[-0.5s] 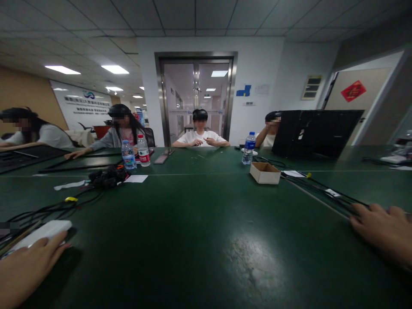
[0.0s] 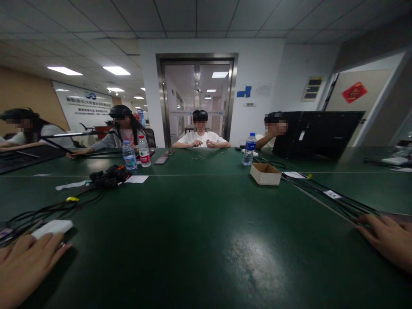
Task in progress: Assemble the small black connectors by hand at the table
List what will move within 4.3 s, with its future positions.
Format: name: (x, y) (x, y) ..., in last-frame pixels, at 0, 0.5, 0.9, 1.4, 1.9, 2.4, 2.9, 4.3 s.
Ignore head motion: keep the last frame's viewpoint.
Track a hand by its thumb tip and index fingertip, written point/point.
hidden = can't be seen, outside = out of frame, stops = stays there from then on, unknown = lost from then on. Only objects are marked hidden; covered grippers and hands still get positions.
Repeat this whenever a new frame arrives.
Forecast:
small black connector: hidden hidden (207, 201) (216, 198) (215, 195) stops
right hand: (353, 218)/(359, 224) (286, 218)/(283, 216) (206, 203)/(204, 202) (217, 201)/(211, 196) (213, 201)/(210, 193) (212, 202)/(209, 194) (210, 201)/(211, 194) (210, 198)/(209, 194)

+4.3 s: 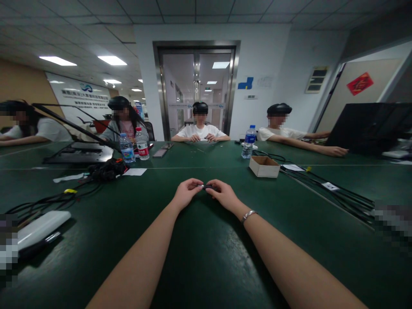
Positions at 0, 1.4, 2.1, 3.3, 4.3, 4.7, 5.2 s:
left hand: (203, 188)/(203, 184) (203, 183)/(201, 188) (201, 182)/(200, 192) (204, 187)/(202, 185) stops

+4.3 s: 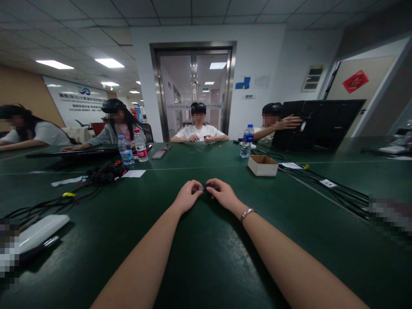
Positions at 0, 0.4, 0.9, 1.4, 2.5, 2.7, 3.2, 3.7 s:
left hand: (202, 191)/(203, 188) (201, 186)/(201, 190) (200, 191)/(201, 188) (200, 183)/(197, 195) (202, 186)/(201, 186) (202, 188)/(203, 185) (201, 188)/(202, 186) (201, 187)/(200, 189)

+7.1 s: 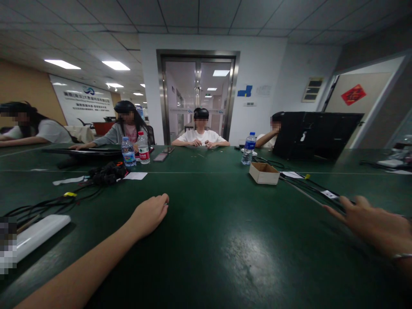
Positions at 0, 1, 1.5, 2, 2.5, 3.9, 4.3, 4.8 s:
left hand: (168, 206)/(168, 206) (199, 192)/(198, 188) (201, 194)/(200, 192) (200, 194)/(200, 192) (200, 193)/(200, 192) (201, 194)/(201, 189) stops
right hand: (324, 203)/(337, 207) (209, 199)/(207, 193) (209, 199)/(208, 194) (209, 199)/(208, 193) (208, 198)/(208, 193) (208, 196)/(206, 192) stops

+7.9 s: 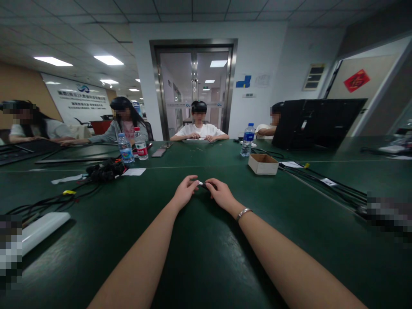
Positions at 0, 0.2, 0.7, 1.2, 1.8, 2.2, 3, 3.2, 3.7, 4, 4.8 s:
left hand: (197, 181)/(198, 177) (199, 183)/(200, 179) (200, 182)/(197, 187) (200, 183)/(198, 179) (200, 186)/(201, 182) (200, 183)/(199, 187) stops
right hand: (206, 184)/(204, 185) (207, 184)/(203, 185) (204, 192)/(203, 186) stops

